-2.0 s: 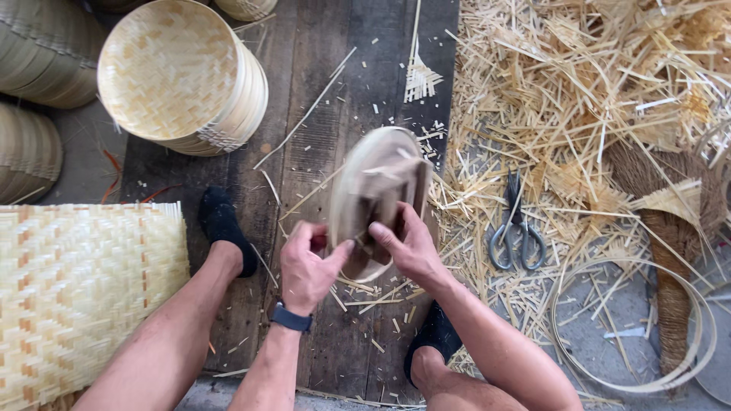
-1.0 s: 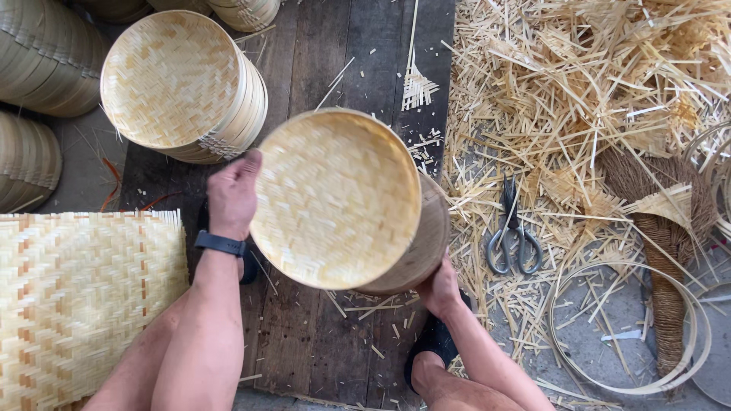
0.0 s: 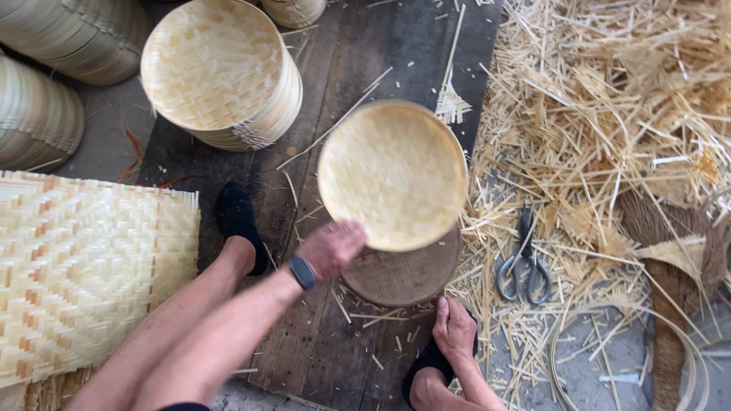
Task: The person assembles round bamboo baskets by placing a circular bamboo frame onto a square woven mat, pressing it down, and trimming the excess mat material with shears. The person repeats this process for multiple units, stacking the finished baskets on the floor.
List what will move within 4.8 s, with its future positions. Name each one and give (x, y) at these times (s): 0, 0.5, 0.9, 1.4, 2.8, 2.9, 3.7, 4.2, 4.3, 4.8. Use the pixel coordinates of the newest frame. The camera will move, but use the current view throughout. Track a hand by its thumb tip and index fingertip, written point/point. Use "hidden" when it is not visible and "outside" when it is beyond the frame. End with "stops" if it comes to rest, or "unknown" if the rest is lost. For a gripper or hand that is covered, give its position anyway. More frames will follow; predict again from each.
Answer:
round woven bamboo basket: (393, 175) (197, 58) (203, 63) (227, 70) stops
square woven bamboo mat: (86, 272) (86, 272) (86, 272) (85, 266) (400, 239) (402, 238) (409, 232) (393, 237) (389, 234) (391, 227)
thin bamboo hoop: (626, 368) (626, 368) (626, 368) (626, 368) (626, 368) (626, 368) (626, 368) (626, 368) (626, 368) (689, 382)
thin bamboo hoop: (635, 371) (635, 371) (635, 371) (635, 371) (635, 371) (635, 371) (635, 371) (635, 371) (635, 371) (700, 390)
left hand: (354, 239)/(364, 230) (225, 130)/(233, 113) (230, 133)/(239, 119) (26, 243)/outside (341, 230)/(334, 224) (342, 230)/(334, 224) (346, 229)/(336, 233) (339, 230)/(330, 223) (338, 230)/(330, 216) (344, 223)/(314, 195)
right hand: (442, 299)/(442, 308) (440, 299)/(441, 308) (440, 297)/(440, 305) (440, 296)/(441, 304) (440, 255)/(483, 238) (420, 263)/(455, 235) (395, 277)/(404, 242) (514, 277)/(534, 267) (547, 315)/(576, 318) (606, 376)/(615, 373)

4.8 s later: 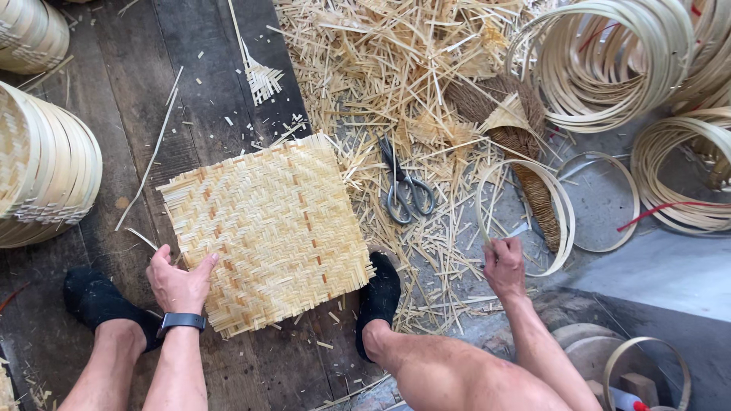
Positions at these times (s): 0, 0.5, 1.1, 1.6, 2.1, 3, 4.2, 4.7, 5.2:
thin bamboo hoop: (523, 217) (553, 201) (475, 191) (335, 193) (287, 218) (326, 379) (274, 250) (277, 276) (242, 225)
thin bamboo hoop: (530, 218) (560, 195) (481, 165) (532, 156) (495, 177) stops
left hand: (214, 257)/(163, 249) (199, 251)/(146, 247) (376, 194)/(393, 202) (259, 214)/(293, 222) (188, 253)/(222, 263) (234, 255)/(274, 249) (140, 218)/(180, 225) (141, 219)/(159, 244) (129, 237)/(157, 246)
right hand: (486, 248)/(491, 241) (526, 219)/(526, 218) (441, 240)/(444, 234) (489, 218)/(498, 203) (378, 193)/(382, 172) (260, 266)/(261, 243) (378, 141)/(365, 125) (338, 201)/(324, 183) (346, 183)/(345, 165)

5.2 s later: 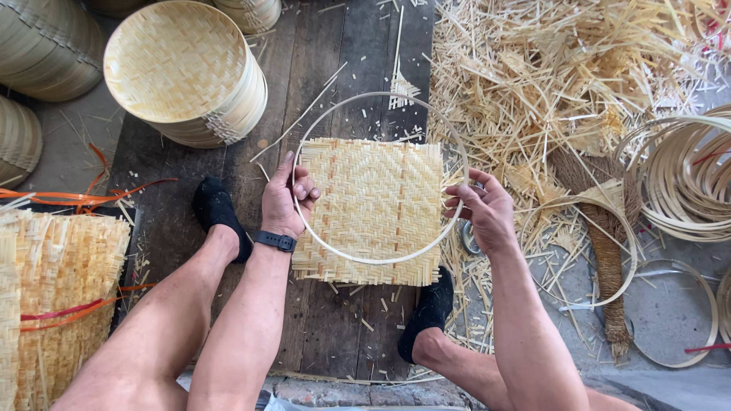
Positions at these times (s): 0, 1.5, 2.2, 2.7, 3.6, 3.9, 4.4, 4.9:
square woven bamboo mat: (369, 211) (369, 211) (369, 211) (377, 200) (376, 209) (373, 216) (371, 220) (370, 227)
thin bamboo hoop: (380, 178) (370, 211) (370, 215) (379, 211) (376, 220) (372, 223) (371, 225) (370, 231)
left hand: (285, 155)/(299, 171) (311, 204)/(306, 203) (313, 204)/(308, 205) (373, 159)/(367, 146) (372, 152)/(367, 160) (375, 158)/(364, 168) stops
right hand: (461, 185)/(464, 172) (430, 214)/(433, 212) (430, 217)/(436, 214) (346, 272)/(348, 229) (385, 155)/(384, 156) (413, 165)/(418, 179) (416, 176)/(418, 189) (421, 175)/(419, 198)

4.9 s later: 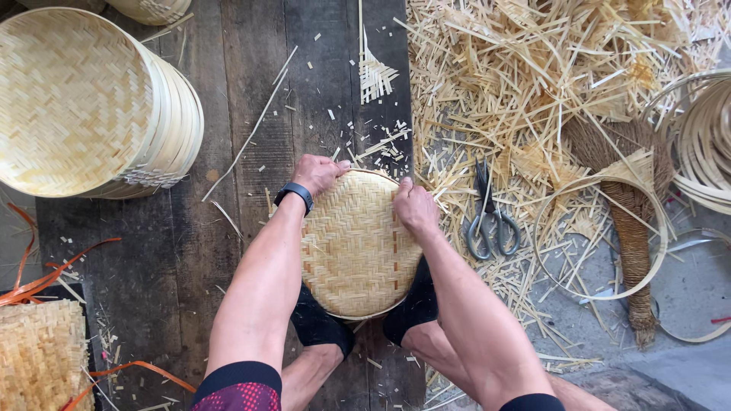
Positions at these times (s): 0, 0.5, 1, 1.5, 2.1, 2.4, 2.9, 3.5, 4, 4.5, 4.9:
round wooden mold: hidden hidden hidden hidden hidden hidden (343, 210) (361, 250) (369, 262) (370, 257) (361, 250)
square woven bamboo mat: (358, 243) (349, 250) (351, 248) (357, 258) (351, 226) (342, 243) (342, 233) (363, 248) (368, 260) (368, 256) (359, 248)
thin bamboo hoop: (359, 244) (354, 250) (356, 248) (359, 259) (351, 228) (342, 245) (342, 238) (360, 250) (368, 262) (368, 257) (359, 249)
metal shears: (489, 215) (489, 215) (489, 215) (489, 215) (489, 215) (489, 215) (489, 215) (489, 215) (489, 215) (484, 220) (471, 253)
left hand: (349, 164)/(340, 177) (266, 192)/(257, 193) (283, 217)/(285, 230) (287, 229)/(288, 238) (259, 252)/(259, 257) (266, 233)/(270, 230) (222, 205)/(240, 217) (347, 255)/(310, 241) (352, 265)/(332, 240) (412, 241)/(360, 216) (405, 261)/(383, 221)
right hand: (409, 177)/(410, 198) (296, 179)/(316, 182) (285, 193)/(334, 190) (298, 203)/(323, 190) (484, 296)/(495, 283) (410, 248)/(415, 251) (475, 209)/(449, 208) (385, 240)/(395, 204) (387, 261)/(387, 226) (482, 253)/(501, 237) (465, 269)/(484, 267)

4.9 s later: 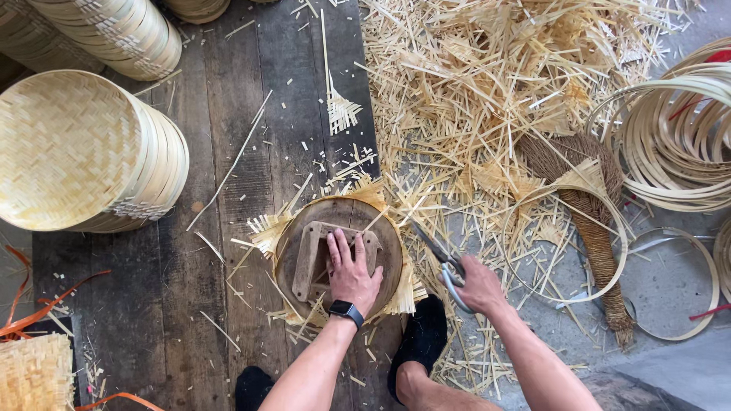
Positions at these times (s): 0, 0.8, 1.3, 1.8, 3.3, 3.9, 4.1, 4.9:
metal shears: (445, 260) (428, 241) (429, 243) (428, 240) (416, 239) (404, 231) (426, 236) (396, 229)
left hand: (382, 270)/(357, 233) (373, 290)/(369, 241) (358, 304)/(375, 260) (383, 288)/(351, 249) (374, 308)/(357, 260) (364, 315)/(359, 265) (345, 318)/(357, 271) (384, 280)/(348, 243)
right hand: (441, 276)/(461, 274) (432, 246)/(445, 246) (433, 247)/(447, 241) (430, 249)/(446, 242) (418, 251)/(436, 240) (409, 239)/(424, 222) (425, 242)/(443, 235) (402, 237)/(416, 219)

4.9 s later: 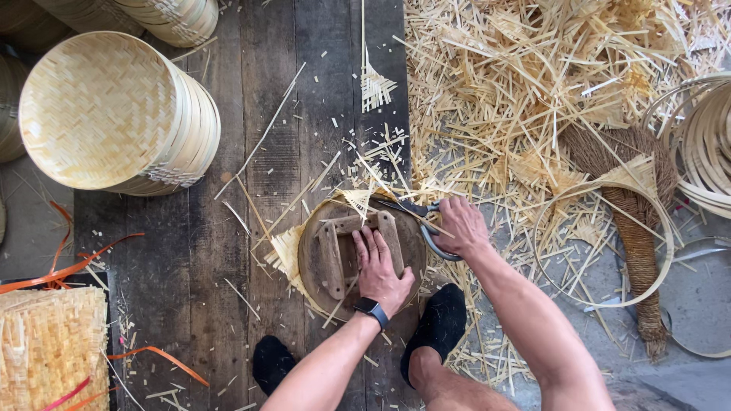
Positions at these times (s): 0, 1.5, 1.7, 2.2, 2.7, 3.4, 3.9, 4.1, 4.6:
metal shears: (426, 218) (450, 239) (449, 238) (439, 234) (440, 228) stops
left hand: (409, 270)/(375, 229) (370, 306)/(390, 262) (401, 277)/(367, 242) (409, 286)/(382, 244) (412, 288)/(382, 244) (393, 307)/(389, 254) (372, 317)/(389, 268) (365, 322)/(388, 276) (360, 318)/(388, 282)
right hand: (432, 228)/(448, 209) (450, 228)/(456, 220) (457, 235)/(460, 221) (442, 243)/(460, 236) (438, 235)/(461, 222) (449, 235)/(464, 231) (460, 236)/(469, 233) (453, 242)/(466, 225) (459, 229)/(473, 233)

